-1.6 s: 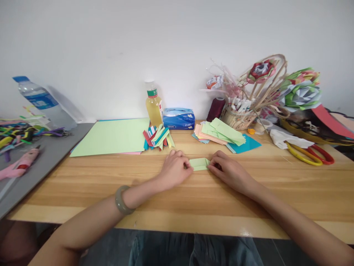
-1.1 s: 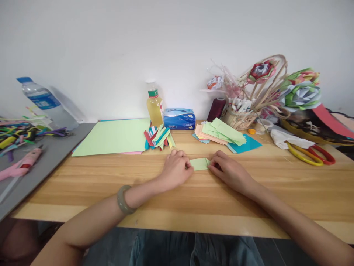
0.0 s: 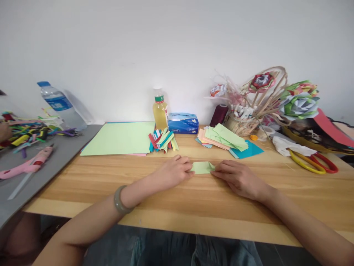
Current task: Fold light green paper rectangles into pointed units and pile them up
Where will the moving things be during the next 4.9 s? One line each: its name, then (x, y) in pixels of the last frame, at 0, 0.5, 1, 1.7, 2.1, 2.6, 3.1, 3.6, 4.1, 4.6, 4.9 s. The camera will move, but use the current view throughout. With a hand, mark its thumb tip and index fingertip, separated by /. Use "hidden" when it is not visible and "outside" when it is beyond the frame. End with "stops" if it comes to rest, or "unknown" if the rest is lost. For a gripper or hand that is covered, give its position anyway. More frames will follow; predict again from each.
left hand: (192, 175)/(192, 175) (186, 165)/(187, 164) (196, 176)/(202, 175) (196, 173)/(200, 175) (194, 170)/(193, 169) (196, 165)/(193, 165) (193, 164)/(195, 167) (194, 168)/(193, 168) (193, 164)/(193, 168) (193, 164)/(194, 160) (195, 166)/(200, 165)
right hand: (223, 175)/(211, 177) (220, 181)/(208, 179) (221, 165)/(208, 157) (221, 168)/(208, 161) (216, 170)/(207, 165) (215, 173)/(207, 169) (215, 167)/(212, 171) (215, 168)/(214, 171) (213, 164)/(214, 170) (213, 165)/(211, 163) (213, 169)/(204, 166)

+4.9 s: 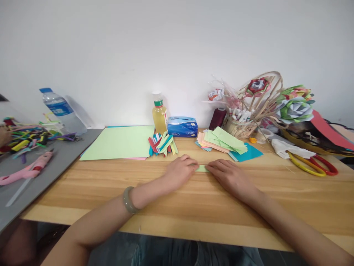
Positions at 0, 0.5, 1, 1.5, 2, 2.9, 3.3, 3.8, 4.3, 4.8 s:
left hand: (195, 170)/(199, 169) (191, 179)/(199, 173) (189, 180)/(198, 174) (191, 180)/(199, 175) (190, 181)/(199, 174) (194, 178)/(193, 178) (196, 174)/(193, 176) (194, 166)/(191, 170) (192, 166)/(191, 164) (195, 173)/(196, 169)
right hand: (213, 173)/(204, 169) (215, 176)/(204, 171) (211, 176)/(204, 169) (208, 168)/(205, 167) (204, 199)/(199, 171) (215, 175)/(203, 167) (212, 172)/(204, 171) (207, 164)/(209, 168) (207, 163)/(208, 165) (211, 161)/(212, 163)

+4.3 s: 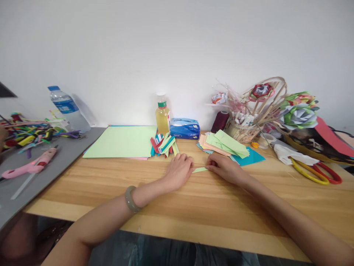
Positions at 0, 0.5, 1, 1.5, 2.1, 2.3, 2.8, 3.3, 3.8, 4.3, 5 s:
light green folded paper strip: (200, 170) (204, 168) (202, 168) (198, 168) (197, 164) (189, 156) (204, 183) (217, 196) (200, 175) (160, 139) (161, 140)
left hand: (193, 168)/(192, 166) (196, 175)/(197, 171) (194, 169)/(193, 170) (201, 170)/(199, 166) (187, 153)/(181, 163) (180, 147)/(174, 159) (198, 174)/(193, 185) (202, 182)/(198, 182) (196, 174)/(189, 181) (159, 134)/(156, 145) (161, 133)/(164, 130)
right hand: (208, 165)/(210, 168) (212, 163)/(213, 166) (207, 166)/(203, 165) (199, 173)/(198, 181) (206, 173)/(207, 182) (213, 160)/(210, 165) (198, 184)/(201, 194) (200, 191)/(206, 202) (206, 180)/(210, 191) (238, 143)/(235, 143) (234, 151)/(232, 148)

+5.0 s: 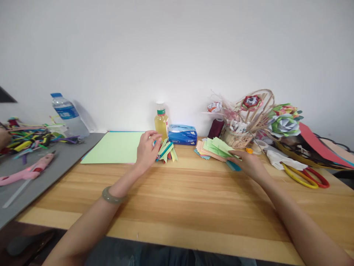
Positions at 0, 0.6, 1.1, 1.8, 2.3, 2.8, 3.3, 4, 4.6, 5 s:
light green paper rectangle: (226, 149) (193, 176) (199, 176) (199, 176) (198, 176) (198, 175) (198, 175) (200, 175) (196, 176) (194, 176)
left hand: (160, 139)/(162, 136) (193, 187)/(194, 175) (189, 177)/(191, 181) (188, 177)/(187, 175) (186, 176)/(187, 176) (185, 175)/(188, 176) (185, 175)/(188, 177) (186, 184)/(190, 177) (182, 186)/(187, 178) (182, 183)/(184, 178)
right hand: (229, 157)/(228, 153) (199, 180)/(194, 181) (208, 176)/(208, 180) (208, 174)/(215, 179) (209, 173)/(213, 179) (209, 172)/(213, 177) (209, 172)/(214, 177) (210, 172)/(211, 172) (202, 202)/(197, 178) (206, 205)/(202, 178)

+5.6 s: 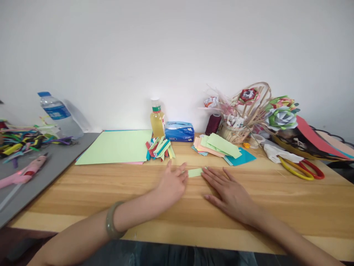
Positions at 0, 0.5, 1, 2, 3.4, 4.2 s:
light green paper rectangle: (195, 173) (196, 172) (200, 174) (200, 188) (193, 179) (193, 176)
left hand: (182, 183)/(187, 182) (177, 180)/(183, 180) (192, 179)/(194, 170) (189, 177)/(198, 176) (192, 179)/(192, 177) (184, 184)/(197, 173)
right hand: (205, 195)/(200, 174) (216, 184)/(210, 172) (206, 181)/(198, 169) (207, 181)/(197, 176) (203, 185)/(198, 186) (196, 187)/(196, 191)

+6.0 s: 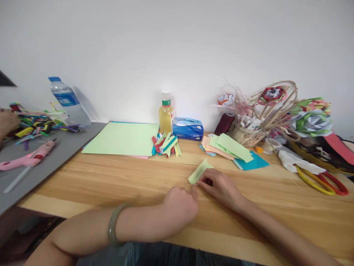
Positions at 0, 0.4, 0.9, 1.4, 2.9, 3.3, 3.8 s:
light green paper rectangle: (200, 173) (200, 172) (200, 172) (200, 171) (203, 169) (202, 177) (202, 190)
right hand: (199, 181)/(201, 185) (200, 181)/(201, 185) (208, 185)/(200, 182) (207, 190)/(195, 183) (204, 195)/(197, 181) (206, 202)/(196, 198) (208, 179)/(206, 179)

